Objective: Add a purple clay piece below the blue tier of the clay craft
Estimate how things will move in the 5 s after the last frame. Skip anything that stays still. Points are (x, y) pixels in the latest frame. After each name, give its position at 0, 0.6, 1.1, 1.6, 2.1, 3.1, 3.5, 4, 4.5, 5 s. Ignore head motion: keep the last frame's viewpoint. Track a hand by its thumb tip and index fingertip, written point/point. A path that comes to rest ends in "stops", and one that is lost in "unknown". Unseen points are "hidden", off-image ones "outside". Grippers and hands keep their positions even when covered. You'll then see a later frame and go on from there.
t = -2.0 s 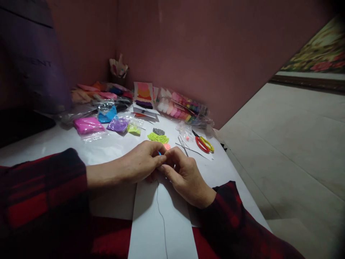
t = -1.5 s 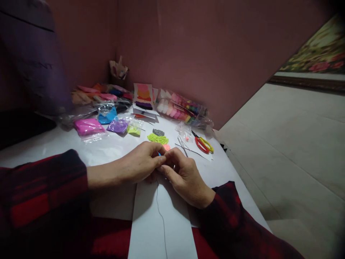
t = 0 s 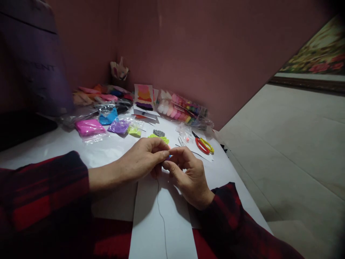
left hand: (173, 152)/(172, 154) (173, 155)/(171, 157) (173, 155)/(170, 159) (172, 157)/(166, 161) (171, 159)/(166, 163) (170, 160)/(165, 163) (170, 159)/(165, 164) (170, 153)/(172, 157) (169, 155)/(168, 155) (176, 155)/(171, 154)
right hand: (165, 162)/(167, 156) (164, 163)/(167, 157) (165, 163)/(168, 158) (163, 166)/(166, 161) (163, 167)/(166, 164) (162, 167)/(166, 165) (163, 166)/(165, 164) (166, 160)/(167, 158) (167, 160)/(167, 153) (170, 156)/(171, 153)

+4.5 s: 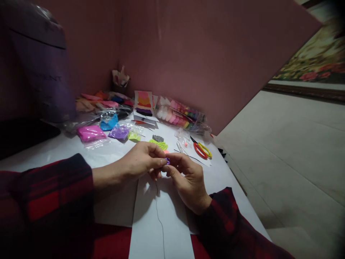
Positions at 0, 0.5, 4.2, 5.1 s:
left hand: (167, 160)/(167, 160) (174, 160)/(170, 159) (167, 144)/(165, 139) (174, 148)/(167, 153)

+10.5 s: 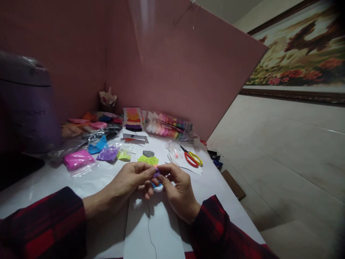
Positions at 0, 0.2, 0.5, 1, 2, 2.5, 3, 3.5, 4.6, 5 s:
left hand: (161, 170)/(157, 176) (160, 169)/(158, 176) (160, 171)/(157, 175) (164, 180)/(159, 172) (162, 172)/(156, 177) (159, 164)/(157, 175) (160, 169)/(157, 172) (162, 172)/(159, 173) (161, 175)/(161, 173) (162, 172)/(157, 172)

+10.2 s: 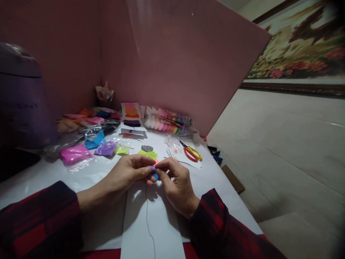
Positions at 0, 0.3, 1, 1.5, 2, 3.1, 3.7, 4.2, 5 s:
left hand: (158, 168)/(157, 164) (159, 169)/(154, 165) (160, 168)/(156, 170) (158, 165)/(156, 165) (157, 166)/(153, 170) (158, 166)/(154, 171) stops
right hand: (159, 169)/(154, 171) (155, 171)/(151, 169) (157, 167)/(156, 168) (158, 168)/(155, 168) (156, 169)/(152, 166) (155, 171)/(150, 167) (154, 173)/(149, 169) (154, 175)/(149, 171) (153, 178)/(149, 172)

